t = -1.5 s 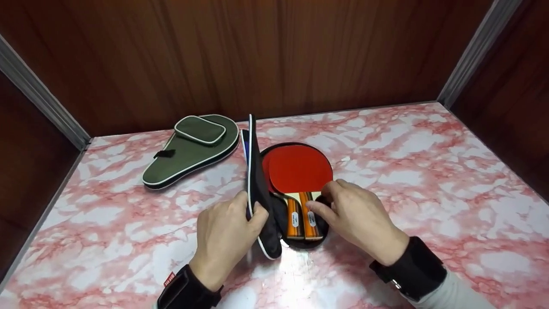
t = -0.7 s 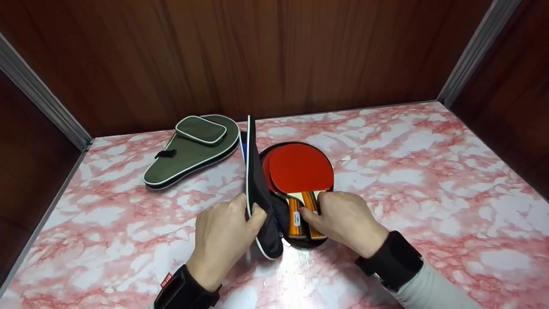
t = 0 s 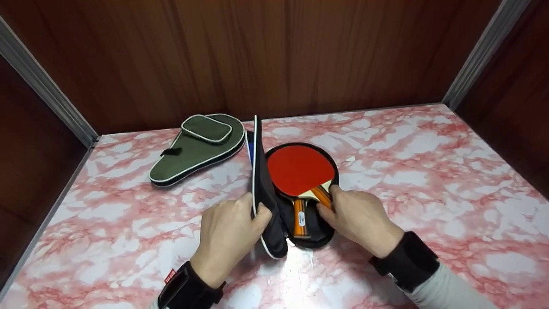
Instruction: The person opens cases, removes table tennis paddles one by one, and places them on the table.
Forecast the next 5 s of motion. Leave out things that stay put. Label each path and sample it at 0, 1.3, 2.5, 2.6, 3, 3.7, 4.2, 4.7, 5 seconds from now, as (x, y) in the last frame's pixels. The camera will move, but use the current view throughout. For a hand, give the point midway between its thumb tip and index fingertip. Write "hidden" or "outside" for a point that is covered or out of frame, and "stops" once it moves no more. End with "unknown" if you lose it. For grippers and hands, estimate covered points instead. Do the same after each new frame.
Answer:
red table tennis paddle: (304, 174) (396, 131) (416, 128) stops
red table tennis paddle: (293, 199) (293, 199) (293, 199) (293, 199) (293, 199) (293, 199) (293, 199) (301, 172) (300, 171)
right hand: (332, 203) (419, 155) (441, 156) (440, 157) (438, 160) (393, 156) (329, 189) (306, 209) (303, 213)

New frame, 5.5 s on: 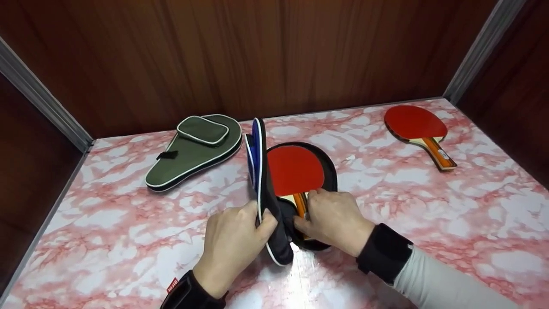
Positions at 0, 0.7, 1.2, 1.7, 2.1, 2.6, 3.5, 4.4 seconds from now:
red table tennis paddle: (295, 175) (297, 174) (296, 171) (302, 169) (321, 148) (377, 124) (422, 119) (419, 122)
right hand: (310, 212) (321, 202) (323, 195) (336, 191) (358, 175) (407, 152) (448, 143) (446, 143)

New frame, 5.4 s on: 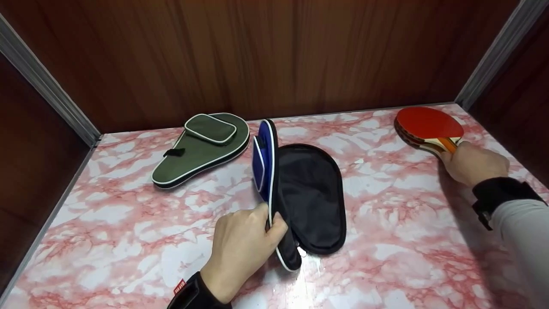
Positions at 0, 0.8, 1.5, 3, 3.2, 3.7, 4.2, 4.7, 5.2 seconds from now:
blue paddle case: (287, 195) (287, 195) (298, 187) (292, 187) (291, 186) (281, 188) (281, 185) (269, 175) (275, 158)
left hand: (273, 222) (274, 221) (312, 207) (302, 216) (302, 214) (290, 213) (289, 209) (275, 196) (286, 172)
right hand: (457, 157) (460, 149) (389, 156) (361, 164) (360, 165) stops

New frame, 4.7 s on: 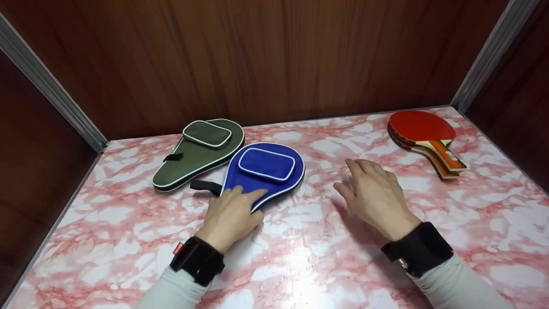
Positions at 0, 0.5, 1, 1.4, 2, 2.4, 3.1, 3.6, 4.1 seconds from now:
blue paddle case: (261, 178) (268, 161) (266, 165) (266, 165) (266, 165) (259, 164) (215, 176) (178, 167) (178, 167)
green paddle case: (201, 153) (201, 153) (201, 153) (197, 151) (200, 147) (190, 145) (196, 132) (269, 154) (311, 186)
left hand: (267, 197) (278, 175) (268, 160) (196, 154) (201, 157) (192, 149) (202, 140) (270, 164) (310, 199)
right hand: (347, 169) (346, 170) (345, 171) (344, 171) (303, 180) (277, 186) (242, 194) (322, 166) (340, 174)

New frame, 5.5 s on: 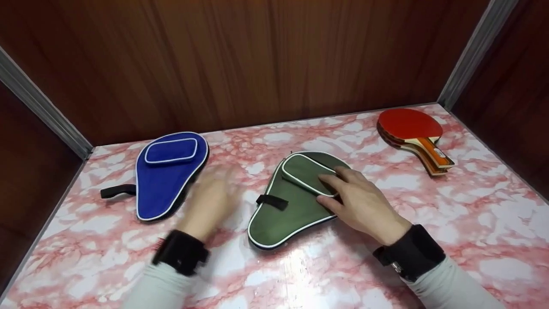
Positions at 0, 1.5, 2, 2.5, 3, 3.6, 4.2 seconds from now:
green paddle case: (297, 197) (307, 199) (310, 205) (311, 219) (303, 224) (291, 208) (280, 189)
left hand: (243, 173) (302, 214) (291, 209) (283, 201) (311, 215) (302, 207) (293, 188)
right hand: (324, 185) (305, 168) (318, 176) (330, 196) (327, 211) (328, 197) (335, 206)

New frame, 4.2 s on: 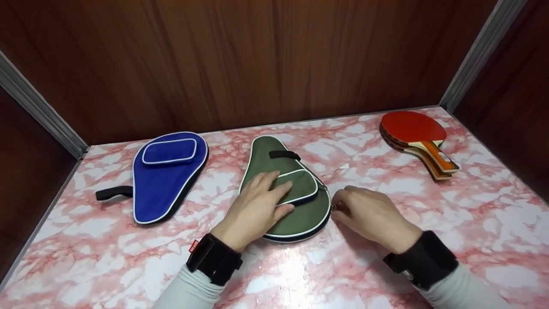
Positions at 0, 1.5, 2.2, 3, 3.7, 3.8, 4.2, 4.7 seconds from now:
green paddle case: (282, 192) (282, 192) (280, 193) (284, 213) (285, 214) (285, 213) (284, 214) (283, 209)
left hand: (296, 191) (296, 191) (296, 192) (303, 224) (305, 223) unknown
right hand: (339, 211) (336, 229) (331, 236) (349, 214) (352, 226) (351, 229) (346, 241) (349, 228)

